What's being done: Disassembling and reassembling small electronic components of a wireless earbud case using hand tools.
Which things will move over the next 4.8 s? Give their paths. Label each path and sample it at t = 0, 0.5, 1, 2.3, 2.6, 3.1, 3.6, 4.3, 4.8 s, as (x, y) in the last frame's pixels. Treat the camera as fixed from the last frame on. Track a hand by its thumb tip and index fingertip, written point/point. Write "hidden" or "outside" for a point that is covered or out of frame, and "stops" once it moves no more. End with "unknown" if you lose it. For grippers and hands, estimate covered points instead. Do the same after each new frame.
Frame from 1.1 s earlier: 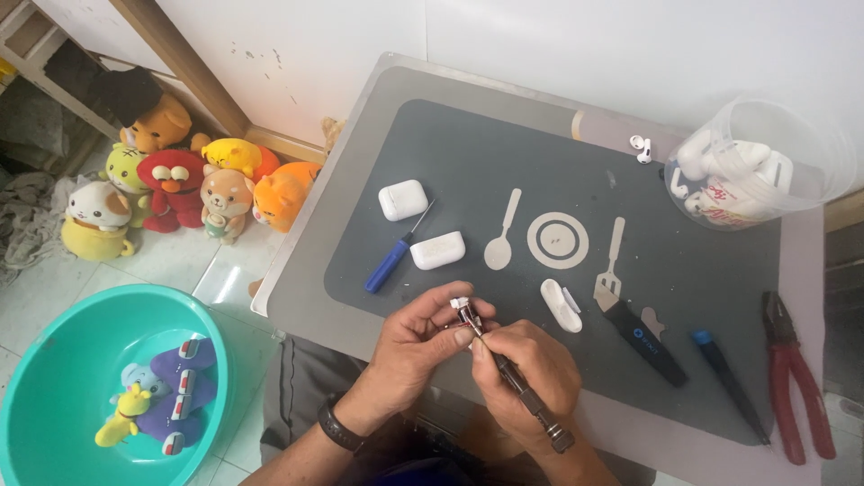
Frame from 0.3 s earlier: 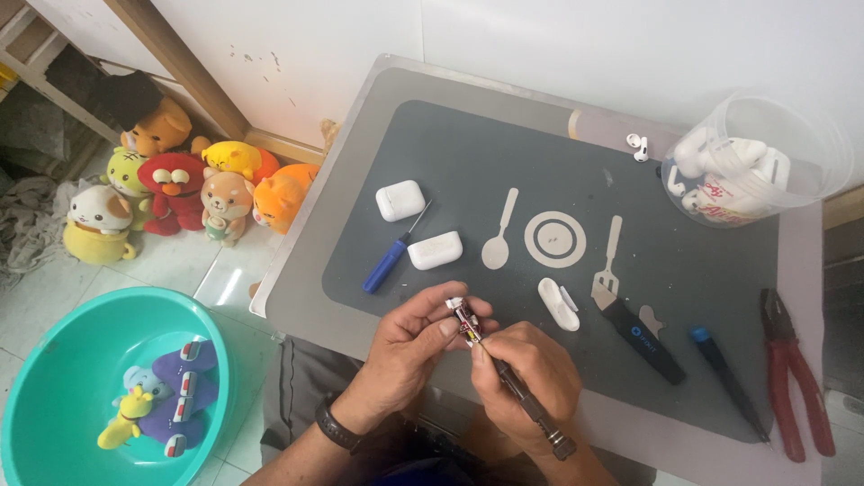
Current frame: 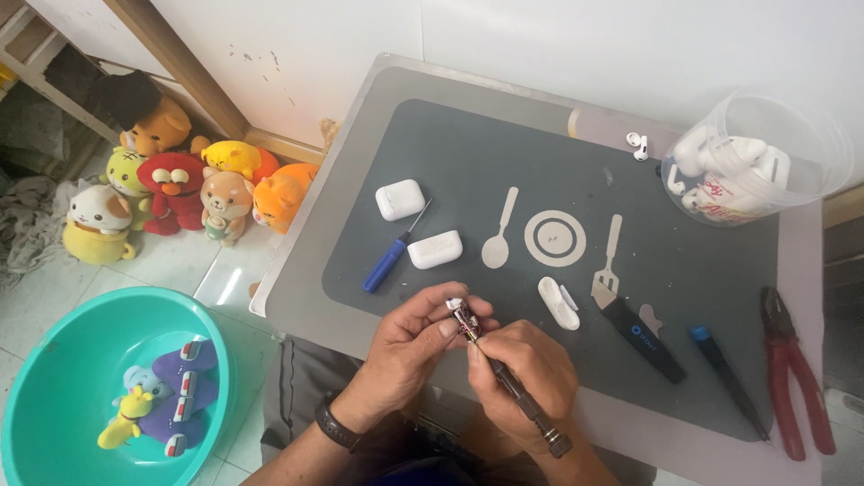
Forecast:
black precision screwdriver: (518, 392) (517, 390) (518, 388) (519, 388) (519, 388) (523, 388) (523, 386) (527, 366) (546, 374)
right hand: (475, 342)/(481, 344) (476, 338)/(482, 343) (477, 336)/(483, 343) (477, 339)/(484, 345) (477, 338)/(483, 345) (479, 339)/(485, 345) (478, 339)/(485, 341) (480, 329)/(490, 313) (509, 331)/(508, 318)

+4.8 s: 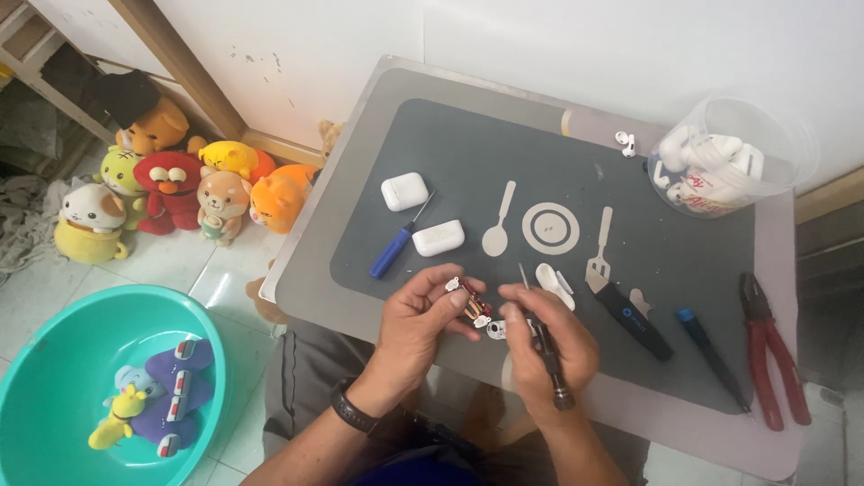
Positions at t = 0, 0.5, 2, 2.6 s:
black precision screwdriver: (547, 347) (521, 363) (553, 349) (549, 364)
earbud case inner electronics assembly: (470, 304) (474, 307) (497, 322) (497, 321)
left hand: (463, 293)/(467, 273) (465, 295)/(470, 274) (502, 336)/(494, 294) (492, 332)/(495, 308)
right hand: (512, 309)/(511, 296) (487, 329)/(497, 312) (513, 321)/(526, 296) (503, 335)/(521, 313)

